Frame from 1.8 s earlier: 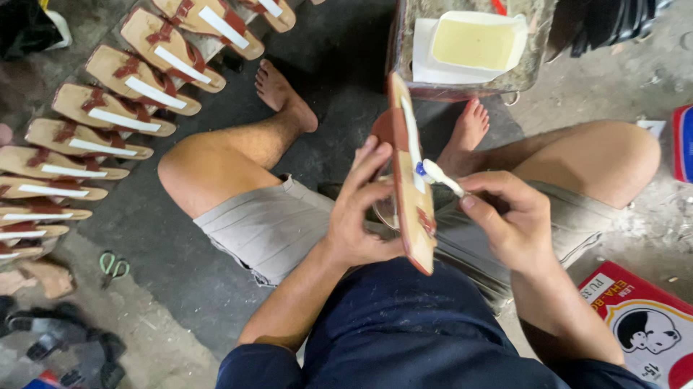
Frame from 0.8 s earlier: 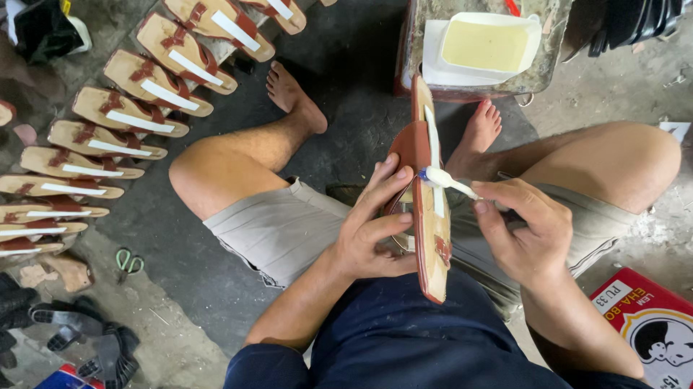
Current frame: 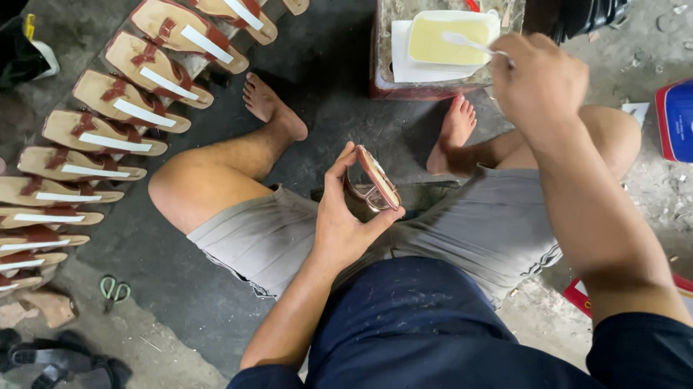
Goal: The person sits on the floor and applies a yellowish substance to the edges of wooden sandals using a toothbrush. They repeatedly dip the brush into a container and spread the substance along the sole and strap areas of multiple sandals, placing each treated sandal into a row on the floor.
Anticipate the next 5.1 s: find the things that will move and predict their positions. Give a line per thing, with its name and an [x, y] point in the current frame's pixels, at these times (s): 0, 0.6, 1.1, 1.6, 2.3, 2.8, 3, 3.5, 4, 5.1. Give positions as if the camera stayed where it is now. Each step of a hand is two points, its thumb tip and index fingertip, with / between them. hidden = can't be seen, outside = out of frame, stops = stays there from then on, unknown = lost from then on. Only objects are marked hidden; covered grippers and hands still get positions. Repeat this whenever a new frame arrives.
white and blue toothbrush: [489, 51] [462, 180] [444, 199] [451, 209] [456, 220] [459, 189] [470, 181] [468, 185] [468, 190] [462, 210]
tan sandal with brown straps: [376, 180] [388, 174] [402, 175] [403, 179] [407, 197] [410, 205] [409, 212] [404, 229] [405, 232] [398, 225]
left hand: [400, 212]/[351, 153] [406, 227]/[371, 184] [419, 237]/[399, 188] [420, 237]/[390, 177] [420, 252]/[383, 171] [398, 233]/[399, 159] [394, 238]/[407, 158] [384, 225]/[408, 159] [375, 209]/[405, 153] [345, 191]/[390, 145]
right hand: [503, 56]/[499, 55] [468, 185]/[464, 172] [453, 200]/[452, 191] [455, 209]/[460, 201] [460, 216]/[463, 208] [461, 190]/[470, 183] [472, 182]/[480, 174] [472, 180]/[483, 173] [470, 184]/[482, 177] [466, 201]/[471, 196]

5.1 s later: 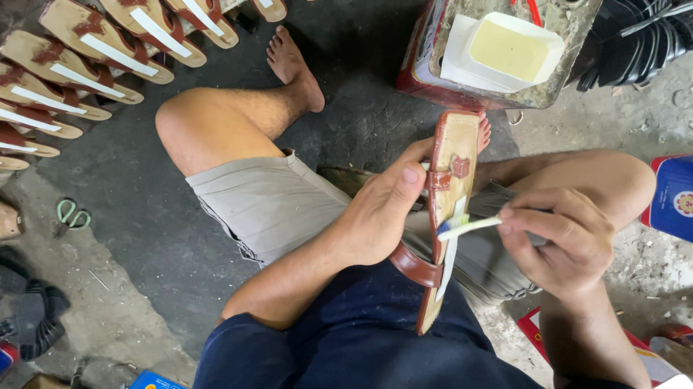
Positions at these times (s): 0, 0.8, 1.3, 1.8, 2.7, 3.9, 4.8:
white and blue toothbrush: [498, 220] [575, 80] [560, 90] [492, 173] [491, 223] [489, 224] [497, 240]
tan sandal with brown straps: [447, 219] [436, 248] [407, 187] [447, 212] [425, 168] [413, 158] [392, 138]
left hand: [413, 170]/[452, 137] [400, 283]/[433, 187] [396, 211]/[380, 132] [432, 251]/[427, 136] [437, 222]/[380, 106] [423, 206]/[362, 116] [400, 171]/[335, 108]
right hand: [504, 213]/[513, 209] [592, 108]/[591, 100] [582, 101]/[584, 101] [496, 178]/[502, 168] [494, 221]/[502, 212] [493, 223]/[501, 215] [488, 246]/[507, 226]

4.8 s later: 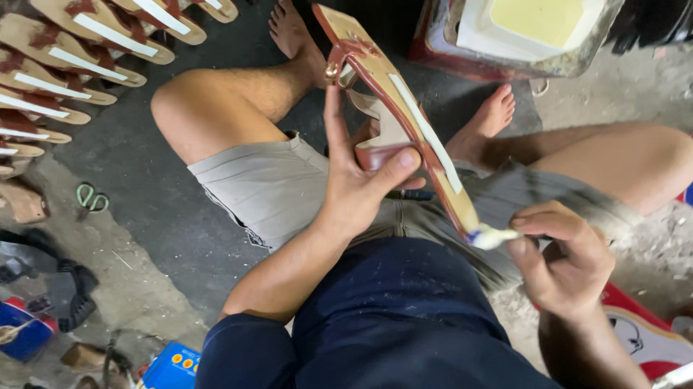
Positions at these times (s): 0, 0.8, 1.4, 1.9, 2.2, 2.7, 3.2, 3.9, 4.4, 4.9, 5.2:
white and blue toothbrush: [513, 233] [563, 172] [575, 31] [533, 161] [485, 182] [492, 212] [511, 184] [541, 174] [527, 172] [521, 189] [489, 218]
tan sandal with brown straps: [398, 121] [466, 147] [412, 134] [432, 129] [451, 132] [452, 127] [467, 173] [489, 193] [472, 221] [460, 220] [452, 193]
left hand: [406, 158]/[335, 88] [444, 193]/[443, 138] [418, 166]/[396, 128] [428, 179]/[408, 173] [441, 184]/[433, 185] [441, 168]/[446, 166] [455, 207]/[460, 162] [468, 233]/[481, 164] [460, 221]/[481, 140] [456, 210]/[471, 131] [443, 181]/[451, 106]
right hand: [503, 239]/[525, 218] [510, 180]/[530, 166] [588, 36]/[587, 35] [540, 171]/[539, 155] [495, 192]/[495, 181] [496, 212]/[503, 205] [518, 191]/[523, 184] [545, 179]/[554, 172] [529, 174]/[543, 169] [524, 186]/[540, 184] [495, 212]/[505, 210]

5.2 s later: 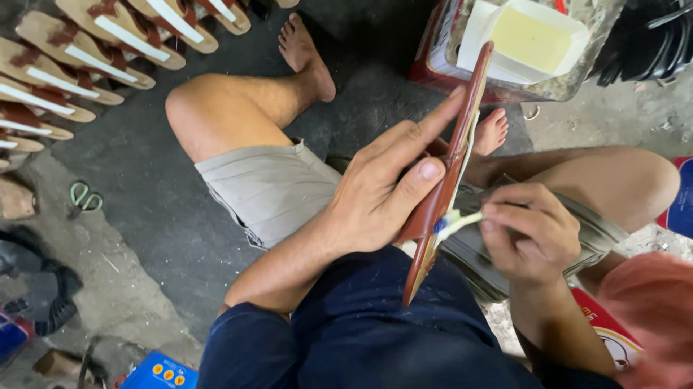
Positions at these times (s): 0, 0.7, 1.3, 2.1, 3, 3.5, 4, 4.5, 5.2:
white and blue toothbrush: [479, 216] [524, 146] [645, 206] [480, 226] [675, 76] [591, 109] [596, 110] [554, 73] [548, 107]
tan sandal with brown straps: [446, 178] [464, 194] [444, 164] [553, 167] [590, 170] outside outside outside outside
left hand: [438, 165]/[445, 101] [417, 151]/[448, 126] [388, 104]/[451, 106] [482, 234]/[431, 150] [484, 189]/[502, 119] outside unknown
right hand: [484, 211]/[493, 208] [534, 166]/[546, 150] [583, 256]/[568, 238] [528, 175]/[493, 151] [595, 136]/[570, 112] [564, 97]/[579, 99] [559, 104]/[574, 109] [525, 100]/[529, 95] [525, 146]/[505, 119]

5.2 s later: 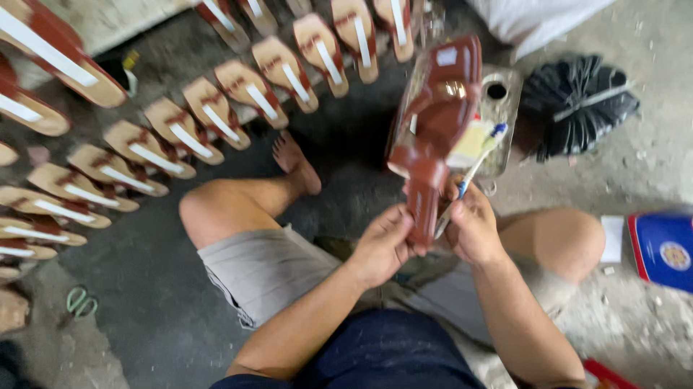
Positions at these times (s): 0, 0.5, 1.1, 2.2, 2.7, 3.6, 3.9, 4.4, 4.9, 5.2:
white and blue toothbrush: [469, 178] [467, 251] [485, 157] [441, 257] [440, 264] [443, 294] [451, 289] [450, 303] [452, 286] [459, 278]
tan sandal with brown straps: [435, 138] [410, 231] [405, 285] [409, 241] [412, 242] [409, 238] [414, 257] [414, 266] [419, 265] [422, 275]
left hand: [404, 212]/[418, 212] [381, 215]/[400, 200] [371, 251]/[396, 250] [419, 295]/[399, 254] [419, 298]/[400, 264] [416, 282]/[398, 251] [418, 303]/[402, 254] [414, 310]/[400, 244] [418, 314]/[407, 236] [416, 325]/[416, 247]
right hand: [456, 207]/[444, 189] [433, 284]/[454, 270] [494, 161]/[488, 156] [449, 260]/[448, 253] [447, 267]/[449, 259] [445, 291]/[449, 285] [451, 286]/[456, 280] [454, 294]/[456, 287] [454, 283]/[459, 276] [461, 273]/[466, 267]

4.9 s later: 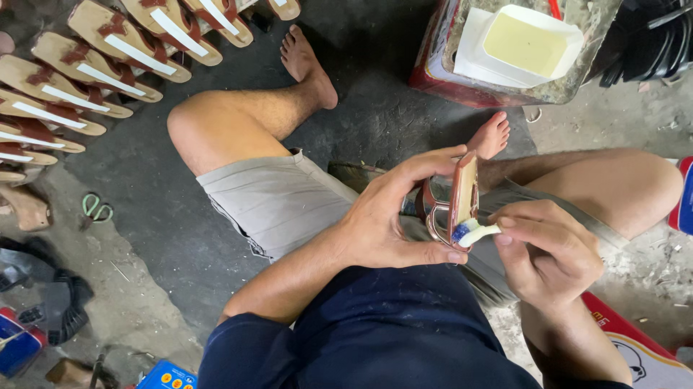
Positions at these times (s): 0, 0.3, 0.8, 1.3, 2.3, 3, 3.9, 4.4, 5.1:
white and blue toothbrush: [497, 229] [509, 220] [514, 224] [521, 219] [530, 240] [493, 222] [578, 60] [493, 168] [497, 200]
tan sandal with brown straps: [462, 205] [464, 217] [464, 240] [467, 247] [467, 241] [450, 208] [406, 182] [452, 210] [451, 187]
left hand: [455, 261]/[450, 168] [452, 275]/[459, 182] [438, 278]/[466, 187] [441, 258]/[464, 194] [438, 237]/[466, 188] [422, 258]/[440, 173] [401, 195]/[383, 124] [445, 241]/[430, 126] [447, 230]/[412, 113]
right hand: [500, 225]/[510, 219] [511, 214]/[521, 209] [524, 215]/[528, 212] [525, 212]/[532, 209] [543, 230]/[544, 229] [508, 220]/[515, 211] [592, 75]/[596, 73] [499, 176]/[505, 166] [500, 199]/[509, 193]

